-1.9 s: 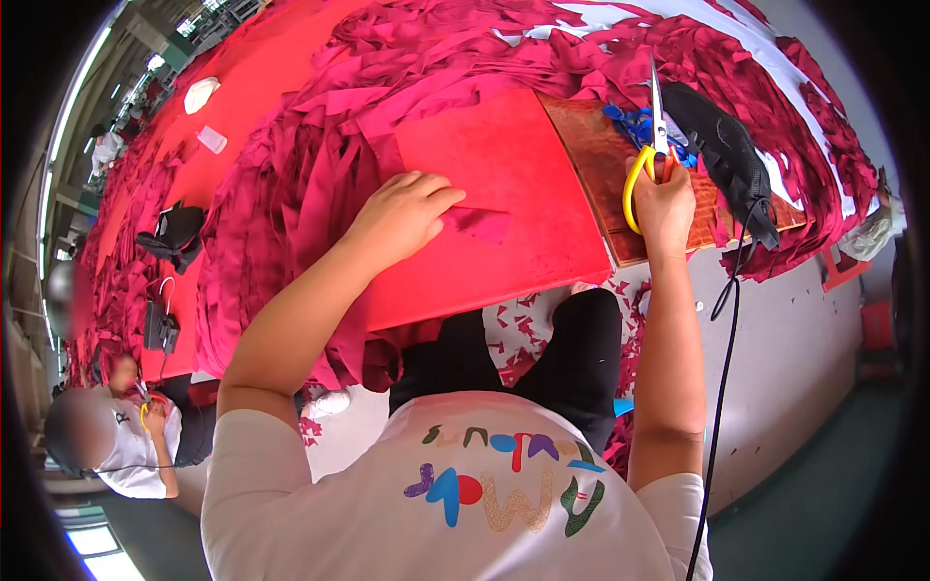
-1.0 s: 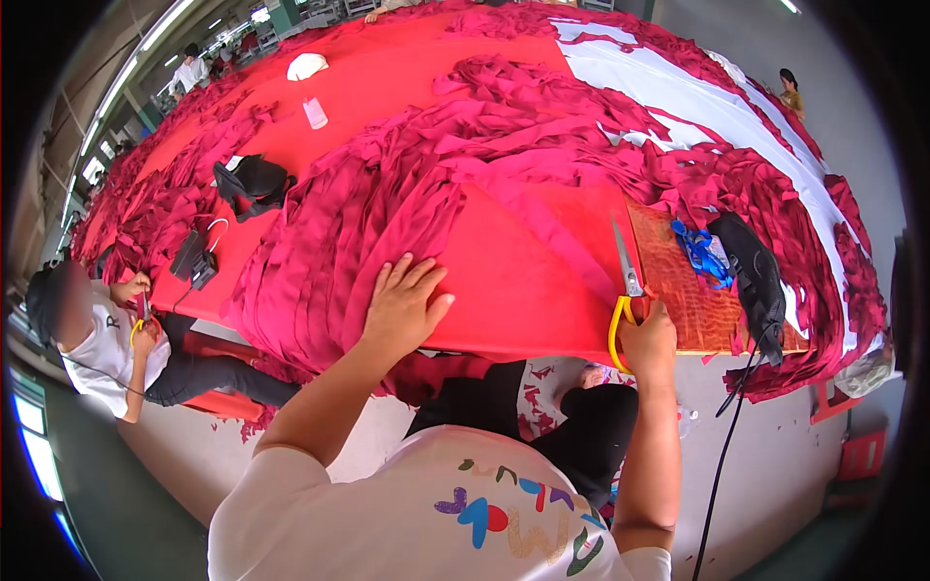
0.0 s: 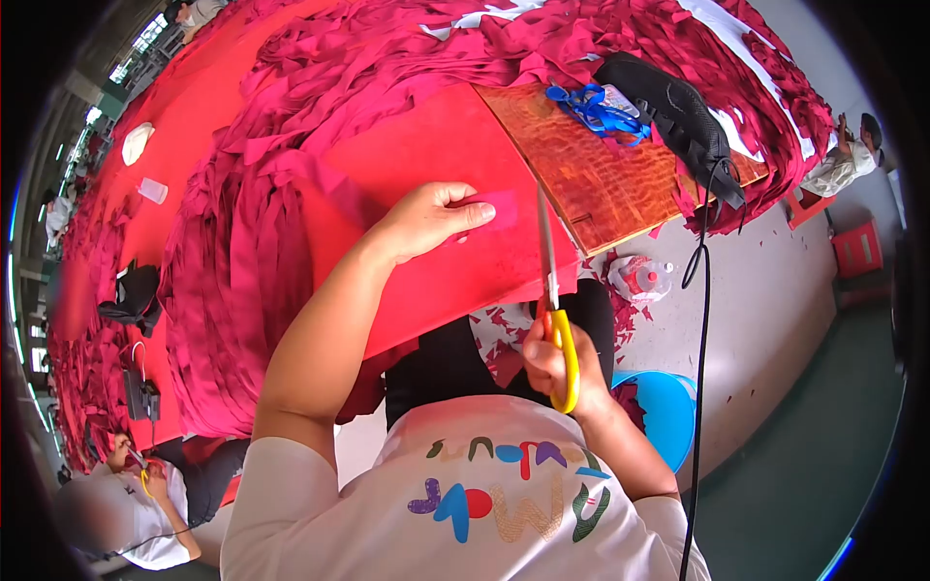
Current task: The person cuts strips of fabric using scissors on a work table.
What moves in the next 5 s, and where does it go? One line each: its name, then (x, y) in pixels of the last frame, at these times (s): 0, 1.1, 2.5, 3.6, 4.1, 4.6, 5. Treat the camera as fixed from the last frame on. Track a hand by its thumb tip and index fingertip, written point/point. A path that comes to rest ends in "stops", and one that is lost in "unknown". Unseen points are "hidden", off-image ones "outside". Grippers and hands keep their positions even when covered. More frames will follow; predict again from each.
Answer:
yellow and orange scissors: (554, 296) (534, 316) (511, 306) stops
magenta fabric strip: (357, 206) (369, 224) (373, 235) stops
left hand: (492, 213)/(490, 217) (498, 225)/(501, 226) (502, 236)/(506, 235) (498, 220)/(503, 229) (500, 219)/(501, 229) (503, 230)/(502, 243) (506, 232)/(500, 246)
right hand: (526, 346)/(541, 345) (511, 346)/(511, 332) (490, 334)/(485, 334) (491, 331)/(492, 346) (486, 335)/(491, 346) (485, 334)/(487, 342) (486, 326)/(485, 341)

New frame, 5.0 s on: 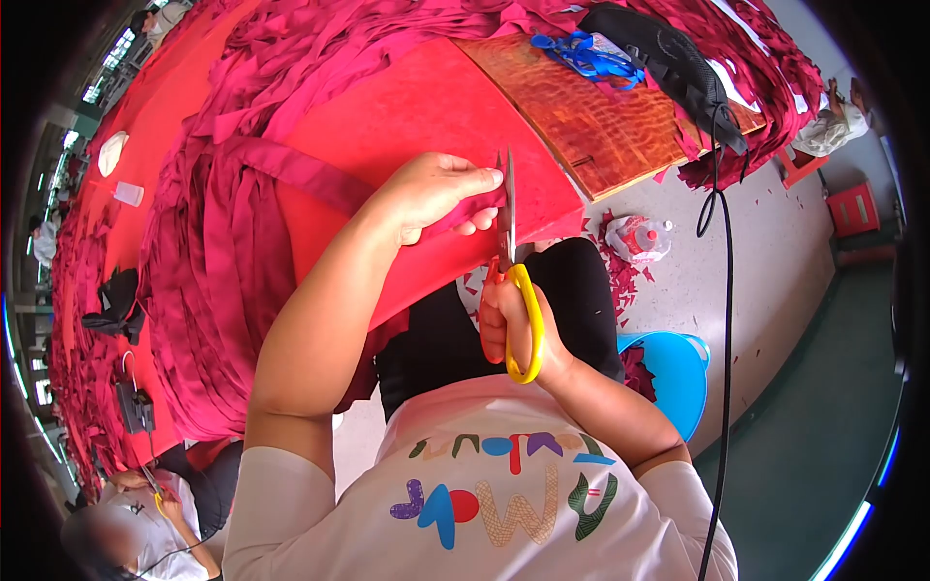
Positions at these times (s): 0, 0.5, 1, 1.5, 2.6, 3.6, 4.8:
yellow and orange scissors: (510, 261) (509, 263) (529, 275) (510, 277) (501, 264) stops
left hand: (501, 175)/(496, 192) (498, 173)/(495, 188) (486, 162)/(491, 164) (478, 178)/(481, 175) (488, 178)/(491, 173) stops
right hand: (487, 284)/(487, 302) (483, 286)/(491, 304) (496, 323)/(497, 306) (484, 325)/(485, 300) (474, 303)/(474, 303) (462, 295)/(466, 303) (462, 296)/(473, 313)

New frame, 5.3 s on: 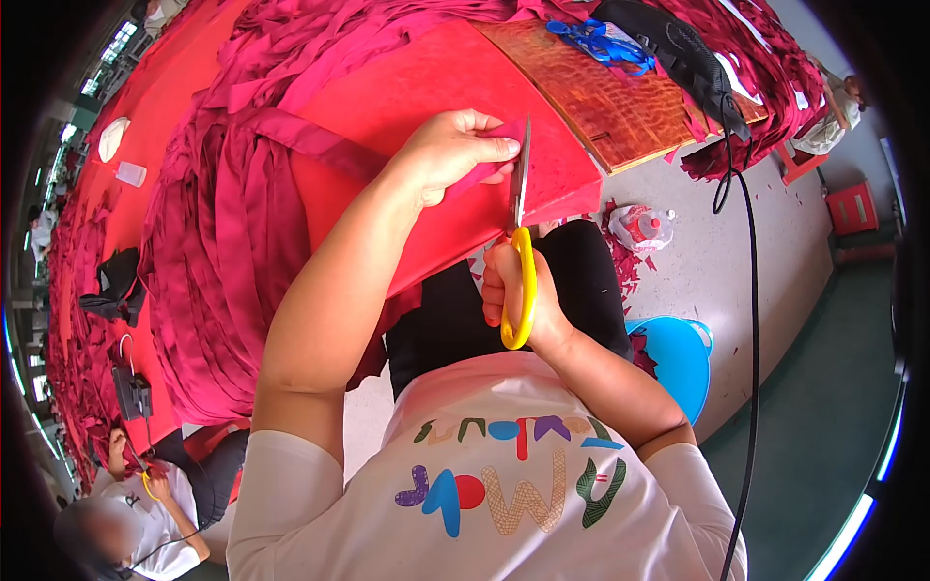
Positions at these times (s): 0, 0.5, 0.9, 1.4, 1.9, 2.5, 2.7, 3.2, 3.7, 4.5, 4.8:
yellow and orange scissors: (517, 228) (519, 228) (519, 229) (517, 229) (517, 231) (523, 229) (522, 230) (521, 228) (520, 227) (567, 230) (531, 110)
left hand: (513, 147)/(511, 139) (512, 144)/(510, 139) (507, 134)/(508, 142) (505, 135)/(509, 140) (504, 138)/(505, 143) (506, 138)/(508, 145) (511, 143)/(511, 152) (515, 151)/(511, 161) (514, 153)/(513, 162) (511, 149)/(506, 156) (500, 180)/(497, 178)
right hand: (488, 254)/(490, 265) (489, 249)/(494, 264) (489, 249)/(493, 265) (487, 247)/(496, 266) (490, 246)/(498, 274) (491, 272)/(495, 267) (486, 271)/(493, 272) (489, 260)/(499, 275) (486, 245)/(487, 264) (525, 264)/(535, 258) (525, 142)/(564, 134)

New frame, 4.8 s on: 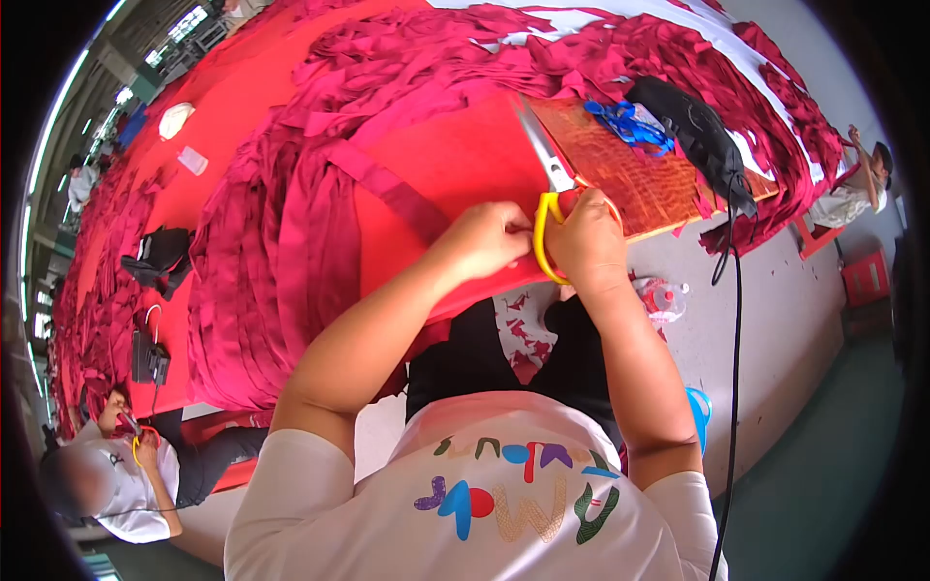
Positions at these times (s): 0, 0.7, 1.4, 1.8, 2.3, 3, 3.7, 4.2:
yellow and orange scissors: (561, 184) (657, 141) (655, 138) (656, 138) (660, 137) (585, 181) (578, 280) (565, 280)
magenta fabric strip: hidden hidden (492, 158) (472, 206) (481, 190) (477, 250) (489, 245) (485, 247)
left hand: (528, 241)/(527, 238) (408, 254)/(402, 238) (445, 211)/(429, 203) (458, 206)/(442, 172) (529, 132)/(531, 140) (545, 223)/(546, 223) (535, 206)/(536, 212) (539, 210)/(539, 216)
right hand: (553, 212)/(585, 207) (643, 155)/(664, 162) (646, 156)/(663, 166) (644, 159)/(662, 166) (649, 161)/(666, 168) (558, 215)/(578, 210) (564, 302)/(552, 305) (540, 304)/(552, 300)

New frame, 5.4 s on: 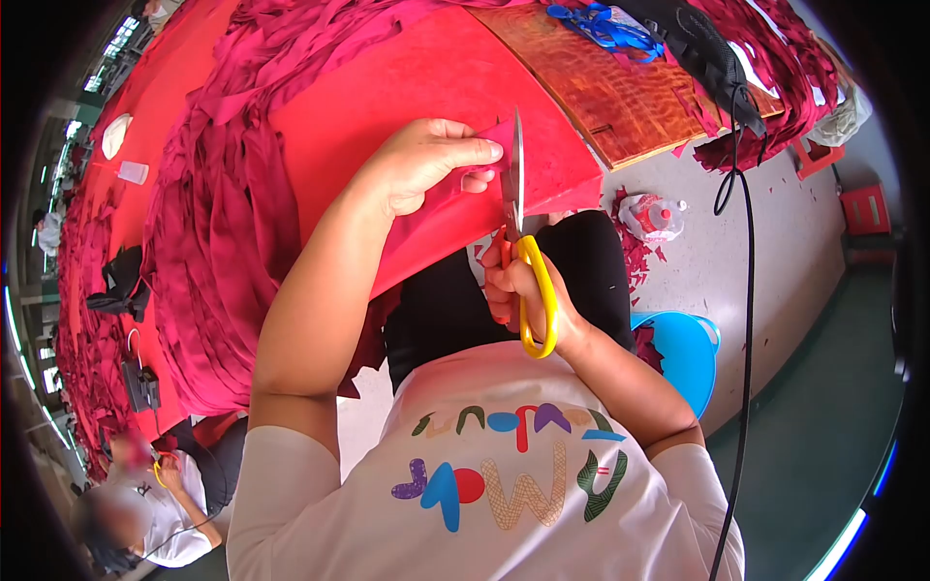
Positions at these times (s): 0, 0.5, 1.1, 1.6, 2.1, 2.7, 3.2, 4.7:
yellow and orange scissors: (516, 234) (513, 236) (510, 238) (511, 238) (514, 240) (511, 237) (512, 237) (542, 243)
right hand: (496, 274)/(488, 264) (485, 267)/(490, 269) (488, 265)/(492, 280) (489, 267)/(490, 276) (492, 280)/(491, 279) (486, 268)/(492, 277) (488, 264)/(493, 278) (512, 286)/(511, 276)

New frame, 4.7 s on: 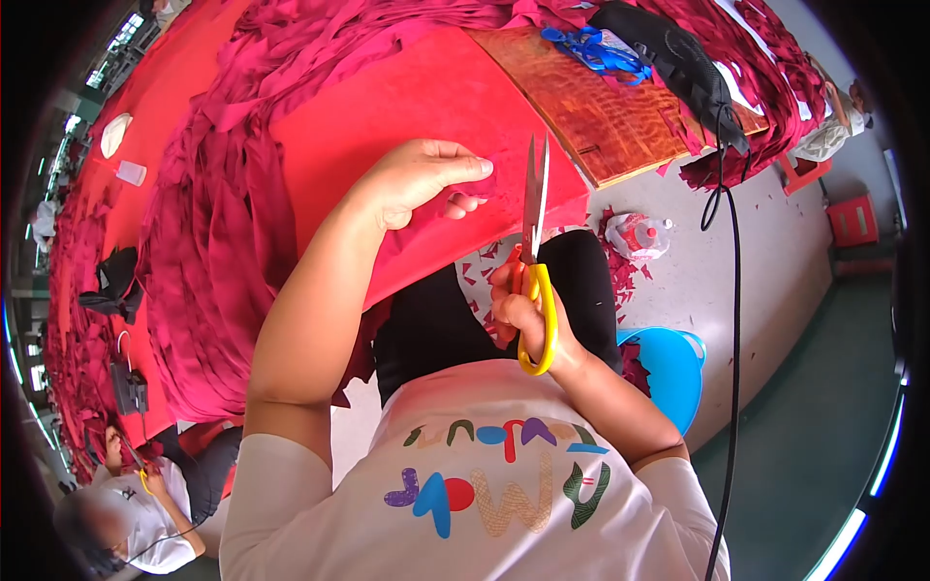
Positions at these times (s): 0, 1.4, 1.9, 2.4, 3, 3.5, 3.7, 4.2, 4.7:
right hand: (501, 298)/(500, 288) (509, 293)/(503, 279) (510, 294)/(499, 281) (506, 292)/(499, 284) (506, 285)/(503, 296) (502, 283)/(503, 297) (503, 283)/(504, 297) (501, 281)/(502, 301) (497, 276)/(503, 303)

